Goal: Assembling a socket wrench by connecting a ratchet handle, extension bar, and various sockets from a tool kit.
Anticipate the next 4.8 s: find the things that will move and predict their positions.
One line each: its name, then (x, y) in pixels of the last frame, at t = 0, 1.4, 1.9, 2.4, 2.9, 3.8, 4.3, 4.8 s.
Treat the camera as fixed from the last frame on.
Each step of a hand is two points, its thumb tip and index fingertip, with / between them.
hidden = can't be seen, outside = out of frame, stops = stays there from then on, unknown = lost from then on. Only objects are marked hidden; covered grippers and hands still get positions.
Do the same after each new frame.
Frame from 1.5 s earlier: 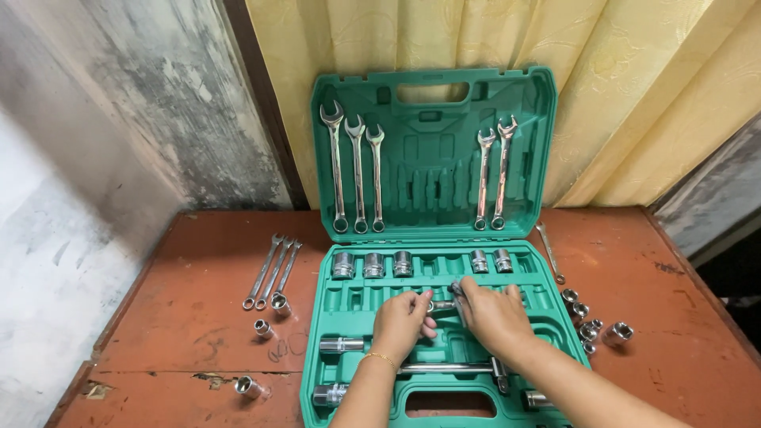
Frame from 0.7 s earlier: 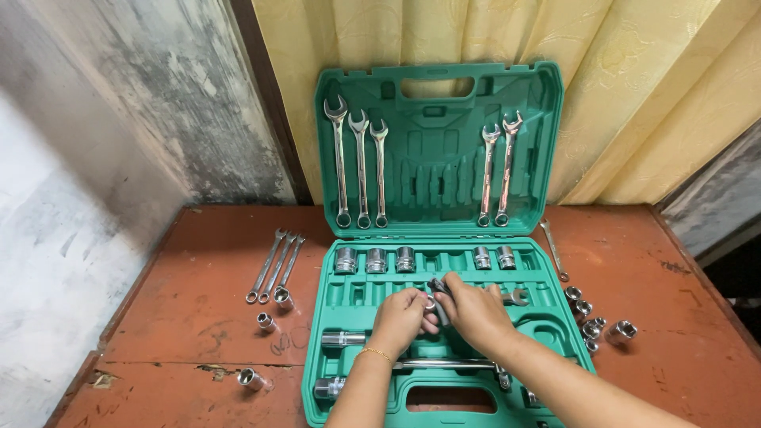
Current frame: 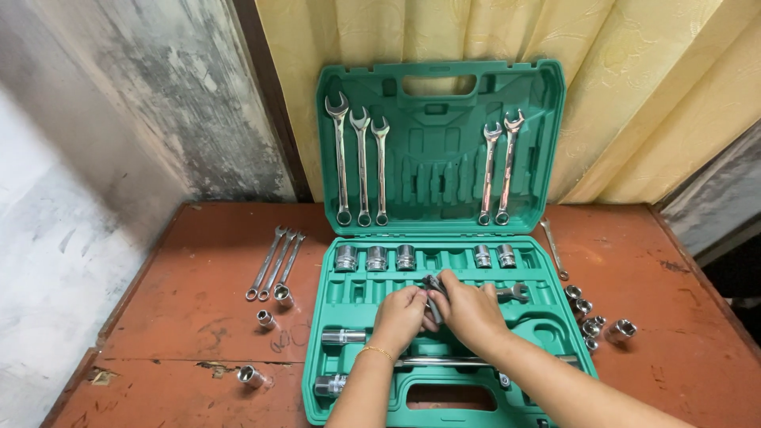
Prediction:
folded gray cloth: (433, 295) (534, 291) (533, 294) (536, 296) (541, 293) (541, 295) (542, 295) (548, 292)
left hand: (424, 293)/(429, 311) (455, 307)/(444, 301) (448, 311)/(441, 306) (446, 306)/(434, 299) (460, 290)/(445, 293) (429, 270)/(447, 293) (418, 281)/(436, 301) (430, 277)/(448, 299)
right hand: (434, 294)/(445, 295) (531, 288)/(548, 294) (531, 291)/(545, 295) (531, 296)/(537, 288) (541, 294)/(546, 283) (541, 294)/(548, 282) (540, 295)/(548, 283) (546, 292)/(553, 281)

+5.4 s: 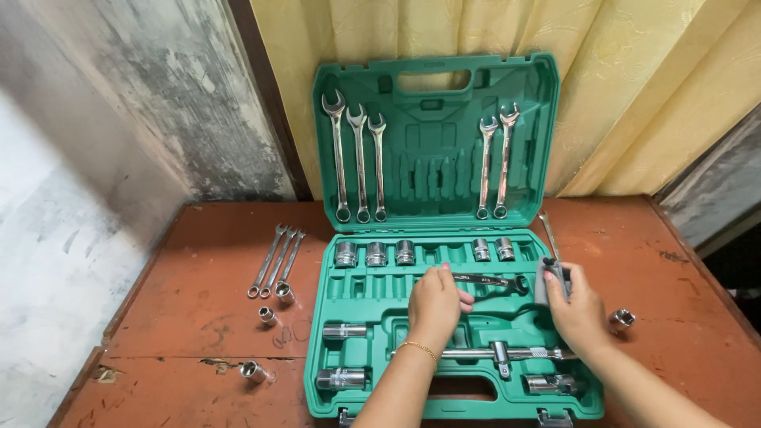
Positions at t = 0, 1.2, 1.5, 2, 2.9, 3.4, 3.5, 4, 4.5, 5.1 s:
chrome combination wrench: (476, 279) (472, 279) (472, 286) (468, 287) (475, 290) (463, 284) (465, 283) (492, 284) (490, 284) (473, 253)
folded gray cloth: (548, 279) (523, 278) (525, 284) (493, 291) (525, 289) (473, 290) (479, 288) (538, 288) (538, 285) (536, 259)
left hand: (441, 265)/(456, 285) (446, 265)/(447, 299) (437, 276)/(444, 305) (440, 282)/(442, 305) (442, 283)/(441, 305) (451, 286)/(447, 298) (453, 285)/(447, 287) (458, 286)/(454, 286) (461, 287)/(458, 288) (434, 245)/(439, 252)
right hand: (549, 277)/(553, 269) (527, 282)/(536, 278) (524, 284)/(535, 282) (496, 291)/(498, 287) (528, 288)/(531, 284) (471, 289)/(467, 283) (477, 284)/(472, 277) (542, 287)/(542, 280) (533, 279)/(535, 273) (534, 247)/(533, 258)

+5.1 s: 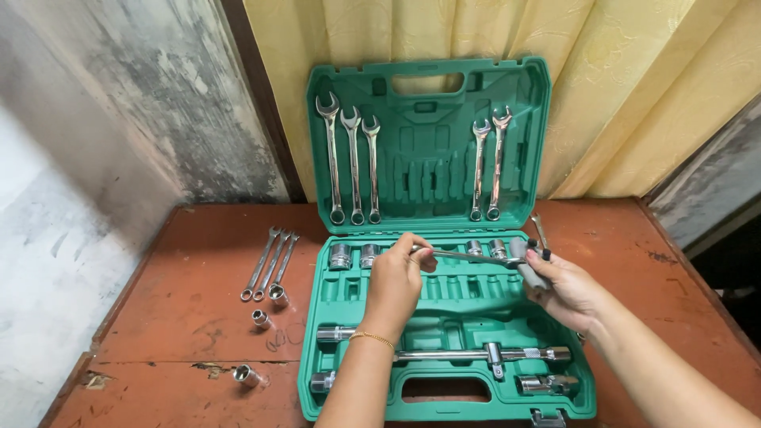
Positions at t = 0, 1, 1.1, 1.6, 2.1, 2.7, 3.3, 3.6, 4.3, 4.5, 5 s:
chrome combination wrench: (465, 256) (475, 258) (472, 253) (468, 251) (475, 259) (475, 262) (471, 260) (477, 265) (465, 263) (466, 266) (481, 272)
left hand: (426, 248)/(431, 255) (441, 247)/(442, 256) (437, 245)/(439, 252) (429, 243)/(432, 252) (441, 246)/(445, 254) (435, 247)/(443, 255) (429, 245)/(438, 254) (435, 246)/(444, 254) (421, 248)/(430, 257) (424, 253)/(433, 259) (454, 291)/(450, 274)

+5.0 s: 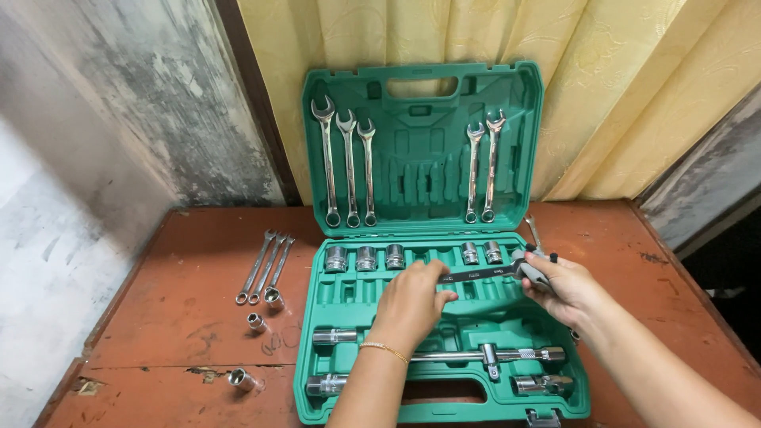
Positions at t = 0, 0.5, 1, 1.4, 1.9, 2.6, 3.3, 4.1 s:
chrome combination wrench: (474, 275) (481, 271) (470, 275) (473, 286) (480, 285) (481, 284) (481, 288) (487, 281)
folded gray cloth: (533, 269) (538, 259) (545, 255) (516, 266) (519, 261) (502, 262) (500, 271) (535, 266)
left hand: (449, 293)/(444, 277) (459, 282)/(449, 278) (454, 288)/(434, 296) (457, 296)/(434, 308) (466, 295)/(442, 304) (469, 292)/(446, 303) (471, 294)/(446, 307) (454, 291)/(435, 305)
right hand: (524, 253)/(529, 259) (536, 243)/(538, 251) (547, 242)/(549, 250) (505, 268)/(510, 263) (505, 265)/(510, 258) (500, 265)/(506, 258) (491, 275)/(497, 262) (531, 254)/(530, 260)

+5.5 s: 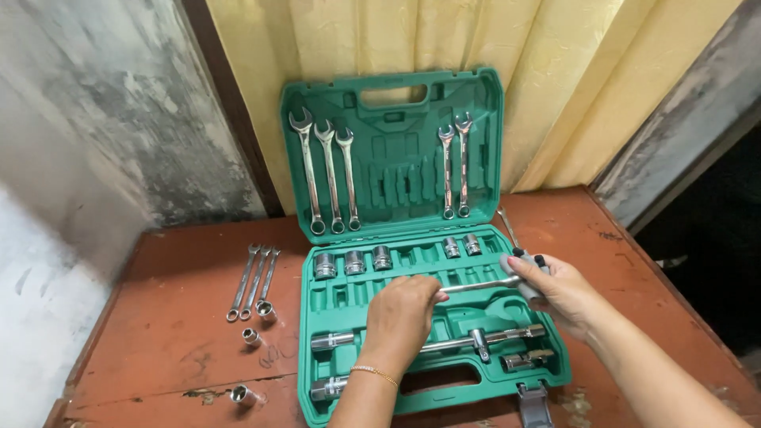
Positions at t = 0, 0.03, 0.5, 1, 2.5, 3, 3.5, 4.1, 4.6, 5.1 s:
chrome combination wrench: (473, 287) (474, 287) (478, 292) (480, 306) (475, 305) (475, 318) (467, 313) (468, 323) (459, 303) (455, 293)
folded gray cloth: (524, 272) (524, 273) (534, 280) (540, 292) (526, 295) (516, 296) (516, 300) (509, 303) (508, 289) (499, 276)
left hand: (442, 292)/(428, 307) (443, 292)/(429, 306) (448, 297)/(437, 305) (466, 314)/(440, 327) (462, 314)/(429, 335) (461, 324)/(423, 347) (456, 323)/(422, 345) (455, 331)/(417, 354) (447, 312)/(416, 334) (445, 302)/(410, 323)
right hand: (511, 258)/(512, 269) (511, 260)/(515, 271) (516, 275)/(529, 282) (516, 279)/(527, 288) (517, 270)/(512, 286) (508, 273)/(503, 283) (508, 279)/(504, 289) (502, 279)/(500, 292) (501, 267)/(494, 278) (492, 256)/(491, 269)

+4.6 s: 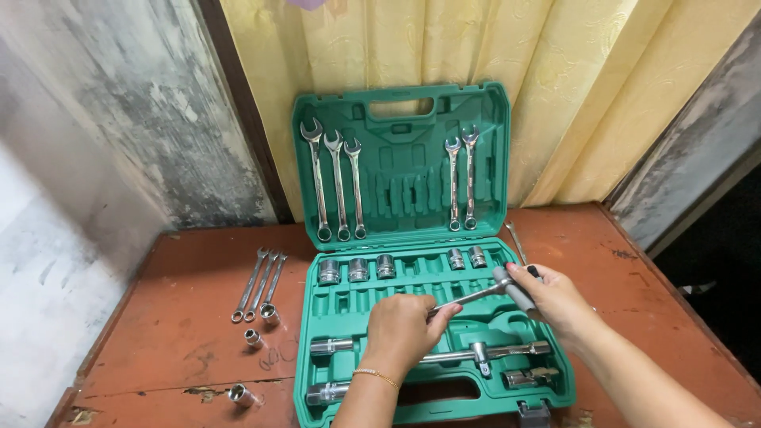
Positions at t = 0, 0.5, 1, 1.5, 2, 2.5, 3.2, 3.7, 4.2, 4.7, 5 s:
chrome combination wrench: (467, 298) (464, 289) (467, 291) (444, 270) (467, 279) (474, 286) (479, 289) (480, 289) (456, 289) (483, 295) (491, 289)
folded gray cloth: (515, 287) (507, 275) (512, 280) (512, 271) (505, 256) (529, 252) (524, 268) (524, 268) (475, 277) (514, 269) (504, 271)
left hand: (455, 307)/(425, 328) (454, 298)/(419, 318) (453, 299)/(424, 315) (440, 286)/(424, 307) (452, 292)/(464, 289) (455, 303)/(462, 296) (466, 303)/(457, 308) (471, 296)/(451, 302) (463, 294)/(453, 295) (469, 304)/(454, 322) (483, 301)/(467, 335)
right hand: (509, 265)/(501, 276) (500, 254)/(499, 268) (500, 260)/(502, 273) (503, 256)/(503, 266) (501, 265)/(496, 247) (522, 256)/(522, 239) (521, 260)/(521, 262) (520, 248)/(516, 259) (472, 277)/(475, 260) (523, 258)/(511, 261) (502, 265)/(485, 260)

